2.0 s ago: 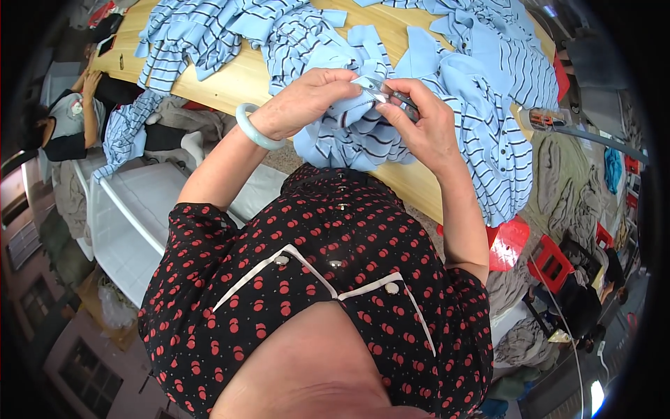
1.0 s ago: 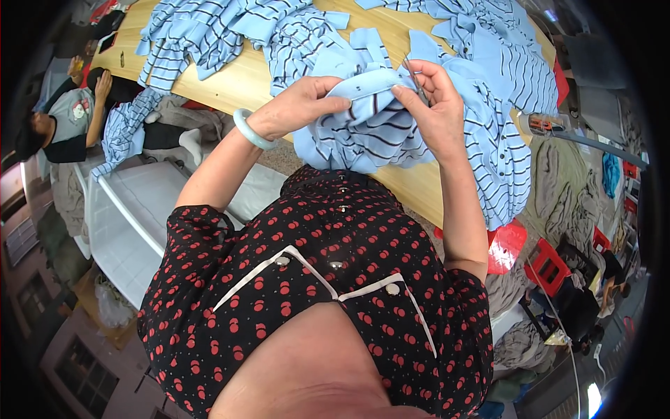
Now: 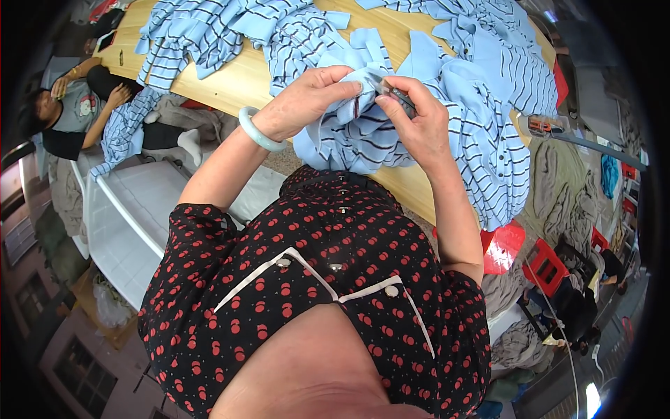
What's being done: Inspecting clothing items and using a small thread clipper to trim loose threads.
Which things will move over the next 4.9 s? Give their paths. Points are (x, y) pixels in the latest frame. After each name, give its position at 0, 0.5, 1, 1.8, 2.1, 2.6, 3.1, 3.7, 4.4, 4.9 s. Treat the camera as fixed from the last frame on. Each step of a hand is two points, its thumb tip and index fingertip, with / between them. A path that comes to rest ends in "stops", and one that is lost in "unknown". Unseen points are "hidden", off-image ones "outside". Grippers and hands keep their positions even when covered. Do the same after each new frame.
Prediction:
small metal thread clipper: (396, 95) (394, 84) (395, 77) (431, 78) (455, 127) (444, 148) (474, 165) (483, 150) (435, 156) (440, 199)
light blue striped polo shirt: (353, 128) (354, 125) (350, 122) (360, 120) (361, 122) (380, 127) (395, 153) (401, 156) (378, 170) (374, 180)
left hand: (360, 88)/(371, 95) (344, 97)/(351, 93) (336, 74)/(338, 83) (299, 83)/(308, 72) (240, 75)/(233, 67) (389, 183)/(385, 174) (426, 171)/(402, 148) (385, 133)/(383, 124) (421, 207)/(417, 208) (436, 177)/(429, 158)
right hand: (381, 101)/(388, 86) (376, 96)/(378, 68) (382, 81)/(393, 61) (412, 79)/(426, 65) (447, 119)/(447, 121) (433, 147)/(438, 146) (457, 167)/(459, 159) (464, 157)/(469, 141) (446, 171)/(431, 155) (447, 202)/(443, 192)

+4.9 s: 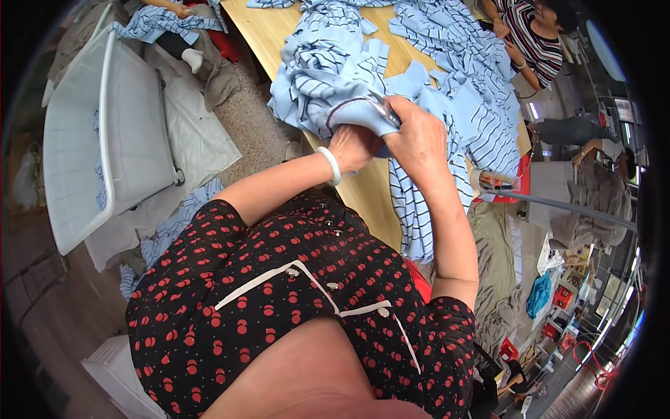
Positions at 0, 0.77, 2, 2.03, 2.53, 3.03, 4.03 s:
small metal thread clipper: (386, 112) hidden hidden hidden hidden hidden (405, 149)
light blue striped polo shirt: (333, 94) (330, 109) (320, 85) (319, 84) (313, 66) (351, 206) (307, 146)
left hand: (383, 137)/(384, 119) (348, 93)/(339, 84) (341, 65)/(333, 46) (339, 66)/(333, 47) (365, 29)/(365, 27) (369, 215)/(407, 191) (225, 180)/(255, 158)
right hand: (391, 118)/(391, 106) (345, 141)/(340, 132) (308, 107)/(303, 99) (305, 107)/(300, 99) (301, 129)/(294, 115) (454, 205)/(446, 179) (392, 151)/(395, 142)

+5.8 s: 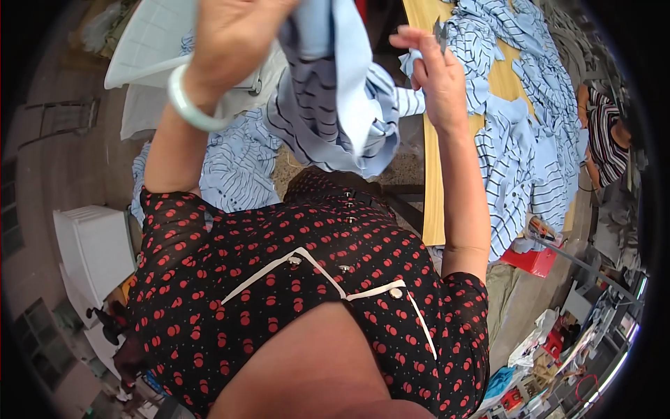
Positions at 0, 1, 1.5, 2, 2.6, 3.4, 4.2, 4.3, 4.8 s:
small metal thread clipper: (440, 38) (524, 11) (421, 83) (370, 126) (426, 102) hidden (468, 112) (462, 103) (547, 132)
light blue striped polo shirt: (333, 100) (376, 9) (349, 72) (333, 106) (385, 101) (475, 338) (509, 186) stops
light blue striped polo shirt: (469, 58) (469, 58) (469, 58) (469, 58) (469, 58) (469, 58) (469, 58) (445, 68) (475, 99)
left hand: outside outside (299, 9)/(304, 8) (294, 62)/(307, 61) (380, 66)/(398, 68) (417, 135)/(421, 134) (430, 72)/(425, 71) (433, 69)/(428, 69) (448, 25)/(439, 28)
right hand: (420, 41)/(400, 34) (492, 2)/outside (412, 57)/(413, 55) (378, 127)/(374, 117) (406, 96)/(414, 89) (562, 366)/(561, 375) (467, 113)/(475, 106) (462, 107)/(468, 99) (530, 118)/(529, 120)

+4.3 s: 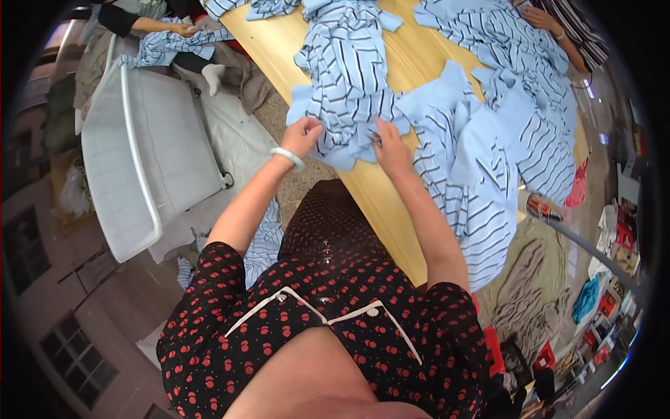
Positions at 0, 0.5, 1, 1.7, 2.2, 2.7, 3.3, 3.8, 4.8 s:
small metal thread clipper: (375, 137) (474, 169) (553, 218) (499, 191) (441, 230) (456, 205) (479, 157) hidden hidden
light blue striped polo shirt: (348, 84) (386, 94) (424, 120) (388, 100) (412, 136) (410, 137) (422, 136) (412, 120) (480, 135)
left hand: (319, 129)/(317, 128) (309, 42)/(306, 49) (365, 25)/(364, 35) unknown
right hand: (377, 141)/(379, 126) (440, 159)/(442, 158) (527, 203)/(540, 196) (498, 184)/(498, 168) (460, 211)/(453, 196) (442, 251)/(448, 251) (450, 136)/(479, 121) (461, 85)/(474, 90) unknown

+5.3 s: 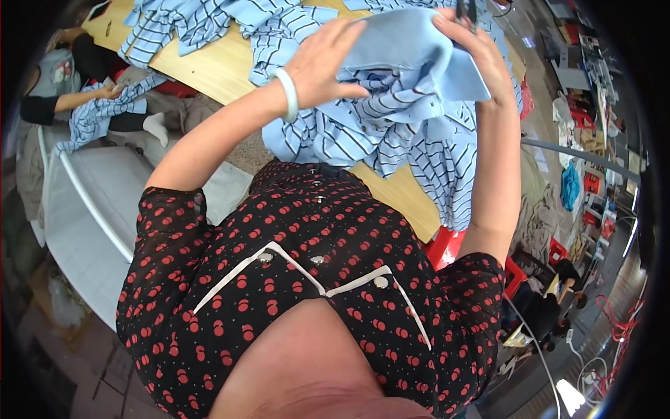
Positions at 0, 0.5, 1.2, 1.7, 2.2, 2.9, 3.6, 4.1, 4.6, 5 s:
small metal thread clipper: (466, 13) (409, 117) (524, 108) hidden hidden (390, 97) (425, 92) (453, 89) (408, 70) (403, 104)
light blue striped polo shirt: (393, 89) (369, 104) (381, 16) (407, 41) (425, 61) (374, 100) (409, 102) (386, 118) (352, 109) (349, 108)
left hand: (363, 78)/(358, 24) (406, 44)/(400, 40) outside unknown
right hand: (440, 21)/(435, 19) (393, 110)/(401, 106) (493, 101)/(499, 84) unknown

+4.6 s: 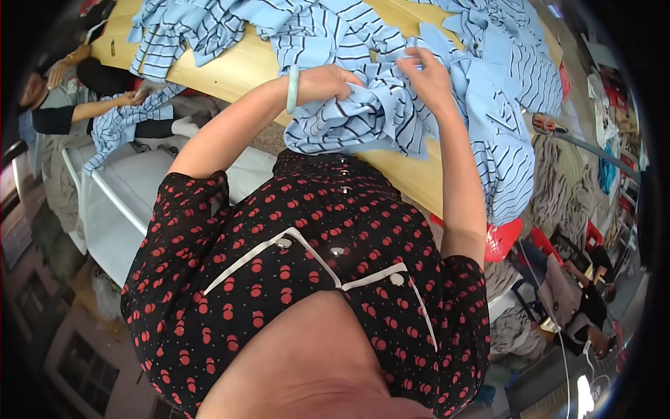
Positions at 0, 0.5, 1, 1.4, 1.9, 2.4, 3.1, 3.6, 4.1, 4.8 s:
small metal thread clipper: (415, 63) (411, 102) (405, 98) (399, 98) (406, 97) (421, 85) (406, 93) (407, 95) (413, 95) (433, 80)
left hand: (344, 100)/(365, 100) (346, 96)/(362, 95) (366, 78)/(374, 81) (371, 83)/(379, 86) (374, 84)/(383, 86) (359, 87)/(365, 96) (365, 69)/(372, 73) (371, 76)/(377, 79) (373, 78)/(379, 81) (362, 68)/(370, 75)
right hand: (397, 67)/(405, 59) (397, 102)/(404, 90) (395, 101)/(408, 90) (387, 100)/(397, 89) (399, 98)/(407, 84) (395, 92)/(410, 64) (393, 99)/(405, 79) (394, 102)/(404, 85) (400, 99)/(410, 81) (415, 82)/(429, 67)

